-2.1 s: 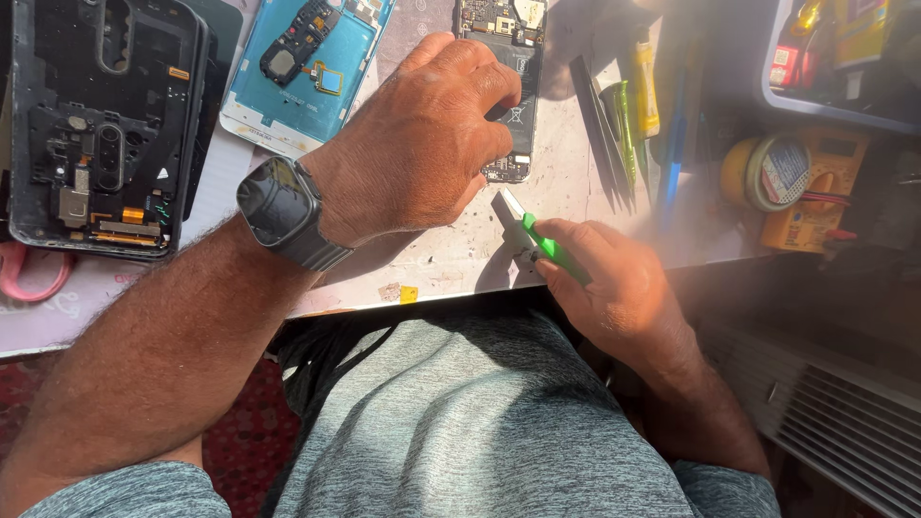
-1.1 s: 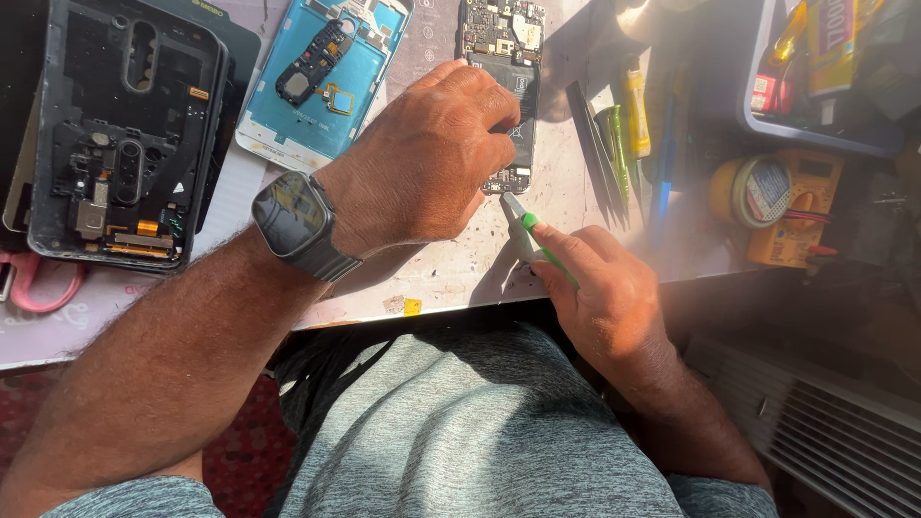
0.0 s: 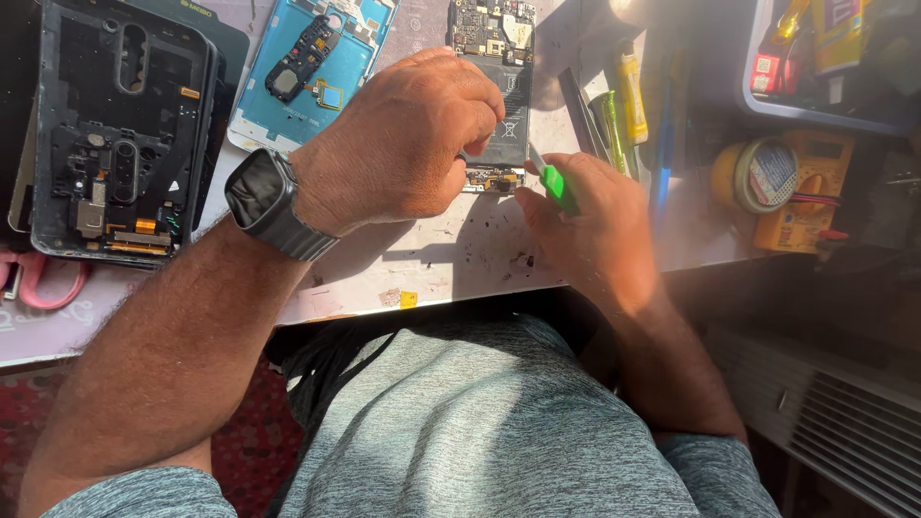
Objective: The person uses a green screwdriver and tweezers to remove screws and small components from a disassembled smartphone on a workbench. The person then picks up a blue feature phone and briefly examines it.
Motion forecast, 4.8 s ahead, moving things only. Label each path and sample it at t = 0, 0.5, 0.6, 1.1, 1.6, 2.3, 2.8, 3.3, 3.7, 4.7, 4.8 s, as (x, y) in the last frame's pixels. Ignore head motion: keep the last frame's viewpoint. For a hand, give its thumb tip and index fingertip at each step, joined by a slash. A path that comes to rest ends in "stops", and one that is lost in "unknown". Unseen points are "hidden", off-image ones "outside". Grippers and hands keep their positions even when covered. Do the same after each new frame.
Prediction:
opened smartphone with exposed battery: (497, 89) (498, 93) (498, 93) (492, 84) (484, 93) (484, 93) (484, 93) (484, 93) (470, 97) stops
green utility knife: (560, 193) (543, 191) (547, 192) (569, 256) (543, 256) (624, 239) (624, 213) (654, 140) (612, 142) (599, 180) (599, 180)
small black circuit board: (492, 181) (489, 182) (491, 180) (522, 192) (513, 186) (324, 97) (291, 141) (281, 146) (271, 149) stops
left hand: (444, 143)/(466, 154) (449, 150)/(467, 149) (450, 147)/(467, 146) (480, 146)/(492, 142) (504, 172)/(510, 154) (306, 78)/(306, 72) (283, 110)/(286, 99) (417, 142)/(397, 110) (434, 126)/(408, 106) (451, 154)/(420, 113) (449, 155)/(420, 114)
right hand: (525, 195)/(539, 161) (510, 199)/(525, 167) (511, 201)/(529, 180) (539, 209)/(547, 200) (517, 204)/(526, 195) (587, 220)/(608, 182) (606, 203)/(606, 166) (623, 160)/(665, 110) (588, 166)/(619, 116) (526, 4)/outside (530, 8)/outside

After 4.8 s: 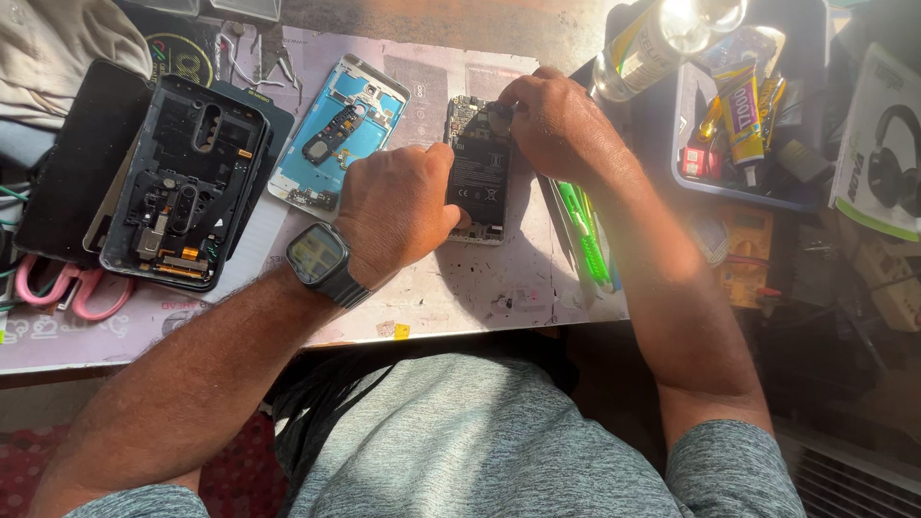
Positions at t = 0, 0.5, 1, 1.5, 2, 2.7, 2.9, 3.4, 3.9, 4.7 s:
opened smartphone with exposed battery: (478, 170) (484, 175) (495, 204) (477, 211) (483, 214) (504, 217) (496, 218) (484, 220) (482, 219) (458, 199)
yellow-green screwdriver: (582, 200) (582, 200) (582, 200) (582, 200) (582, 200) (582, 198) (622, 181) (574, 132) (550, 134) (579, 146)
left hand: (457, 215)/(435, 184) (460, 229)/(433, 169) (494, 219)/(493, 181) (473, 228)/(481, 208) (478, 229)/(484, 204) (491, 236)/(502, 206) (483, 238)/(498, 202) (471, 234)/(460, 175) (481, 240)/(454, 162) (449, 123)/(409, 76)
right hand: (521, 112)/(506, 106) (516, 132)/(520, 125) (544, 150)/(545, 130) (609, 229)/(616, 214) (599, 230)/(602, 218) (588, 224)/(593, 198) (616, 223)/(622, 199) (550, 168)/(603, 123) (546, 171)/(596, 133) (582, 155)/(633, 130)

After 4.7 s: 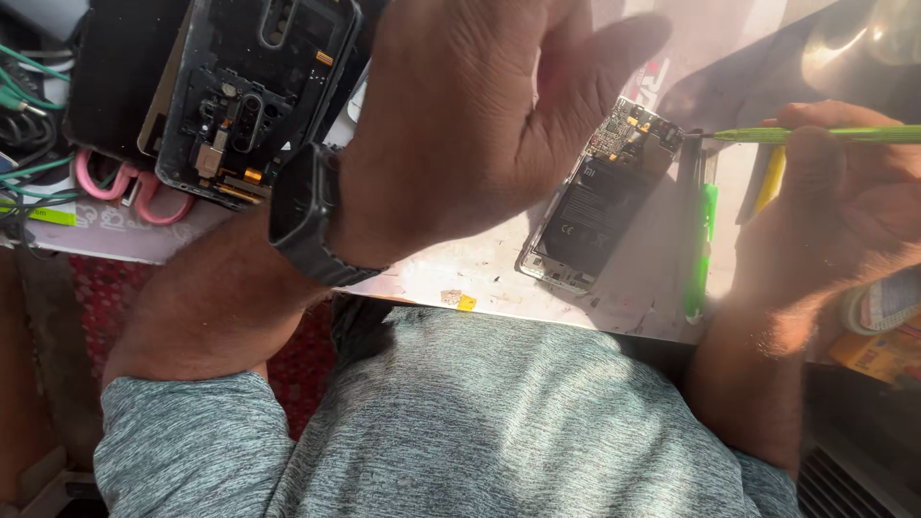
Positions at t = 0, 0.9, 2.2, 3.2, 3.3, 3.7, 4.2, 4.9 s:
opened smartphone with exposed battery: (600, 197) (599, 200) (614, 212) (634, 201) (630, 201) (623, 200) stops
yellow-green screwdriver: (813, 135) (736, 144) (679, 121) (701, 119) (706, 123) (701, 124) (705, 123) (707, 119)
left hand: (626, 72)/outside (590, 198)/(652, 85) (617, 198)/(666, 68) (629, 188)/(669, 63) (622, 187)/(667, 62) (610, 185)/(666, 61) (611, 185)/(667, 60) (607, 184)/(674, 54)
right hand: (789, 131)/(902, 113) (725, 137)/(837, 121) (679, 135)/(752, 95) (693, 155)/(745, 111) (710, 137)/(764, 102) (712, 138)/(769, 105) (708, 142)/(774, 107) (727, 128)/(781, 94)

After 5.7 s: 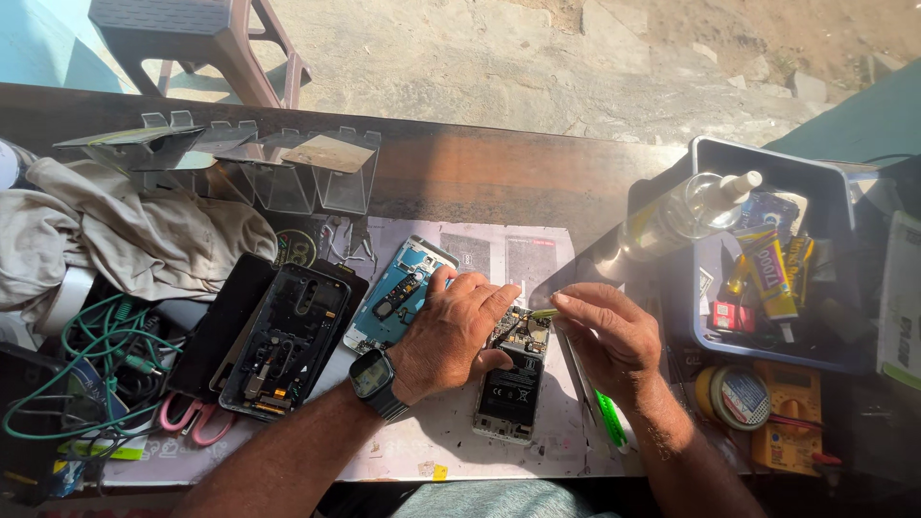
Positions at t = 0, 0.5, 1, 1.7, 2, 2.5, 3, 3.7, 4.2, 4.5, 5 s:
left hand: (513, 370)/(516, 289) (514, 369)/(517, 288) (517, 368)/(515, 288) (519, 362)/(518, 284) (519, 361)/(516, 280) (518, 360)/(516, 281) (522, 361)/(515, 282) (520, 350)/(518, 274) unknown
right hand: (557, 320)/(559, 298) (557, 320)/(560, 298) (557, 320)/(558, 299) (560, 319)/(558, 297) (557, 308)/(560, 291) (554, 303)/(555, 288) (547, 306)/(551, 289) (552, 308)/(560, 288) (578, 305)/(583, 291) (576, 302)/(582, 289) (547, 306)/(553, 287)

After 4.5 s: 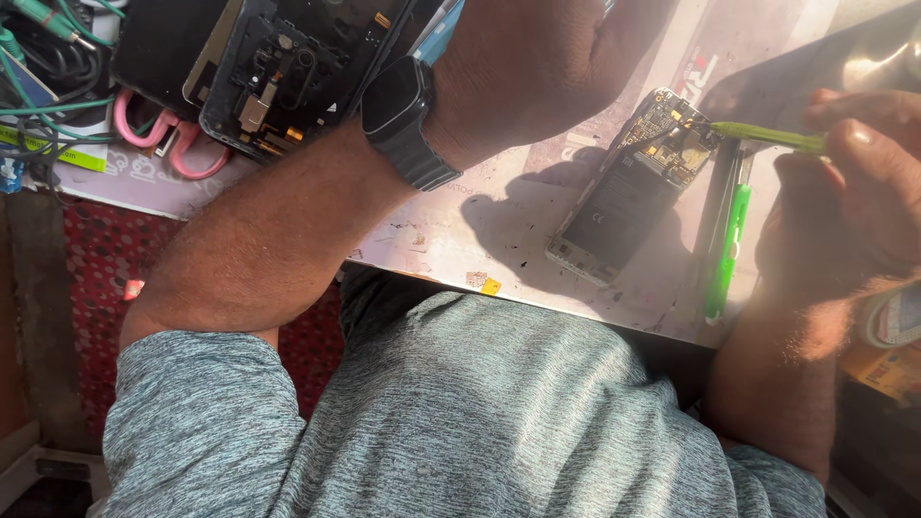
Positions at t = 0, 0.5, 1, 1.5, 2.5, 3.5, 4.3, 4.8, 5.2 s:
opened smartphone with exposed battery: (635, 189) (635, 189) (628, 184) (623, 186) (618, 187) stops
yellow-green screwdriver: (777, 137) (851, 98) (863, 88) (860, 83) (878, 108) (912, 135) (827, 159) (838, 134) (863, 146)
right hand: (798, 130)/(851, 112) (757, 124)/(831, 92) (758, 123)/(839, 89) (788, 112)/(868, 74) (891, 111)/outside (911, 100)/outside (800, 183)/(867, 158) (822, 154)/(894, 137) (854, 167)/outside

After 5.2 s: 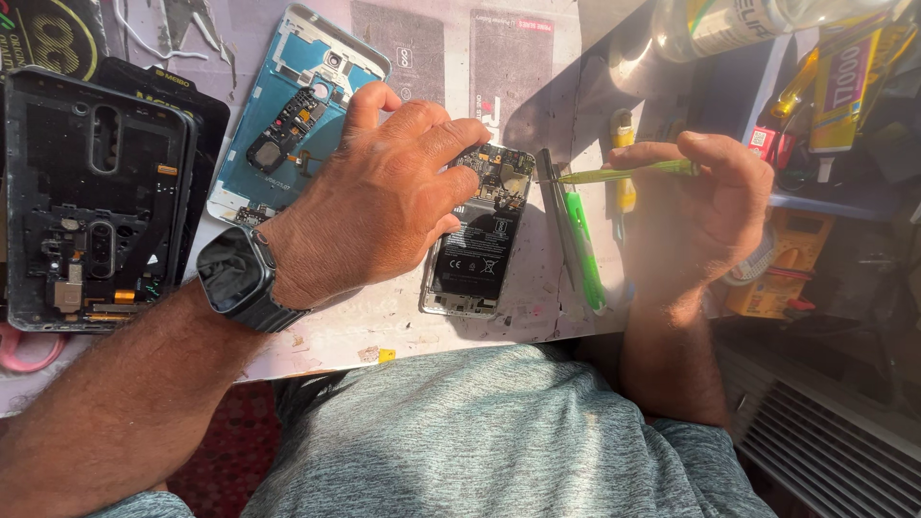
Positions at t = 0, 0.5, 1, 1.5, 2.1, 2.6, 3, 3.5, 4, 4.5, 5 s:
green utility knife: (583, 249) (583, 249) (596, 231) (625, 254) (618, 228) (658, 246) (574, 215) (731, 257) (627, 217) (632, 229) (634, 228)
yellow-green screwdriver: (622, 173) (632, 181) (635, 247) (635, 247) (635, 247) (635, 247) (635, 247) (635, 247) hidden hidden hidden
left hand: (456, 233)/(469, 188) (456, 224)/(476, 177) (466, 227)/(476, 176) (468, 236)/(472, 177) (466, 234)/(468, 185) (460, 237)/(469, 187) (457, 235)/(470, 175) (449, 238)/(463, 174) (463, 240)/(477, 164) (463, 232)/(474, 193) (461, 230)/(473, 191)
right hand: (653, 165)/(700, 142) (608, 195)/(625, 167) (596, 246)/(609, 235) (608, 257)/(643, 210) (600, 250)/(629, 231) (640, 259)/(684, 197) (559, 237)/(595, 192) (671, 221)/(700, 197) (565, 201)/(576, 185) (572, 204)/(585, 192) (564, 215)/(576, 200)

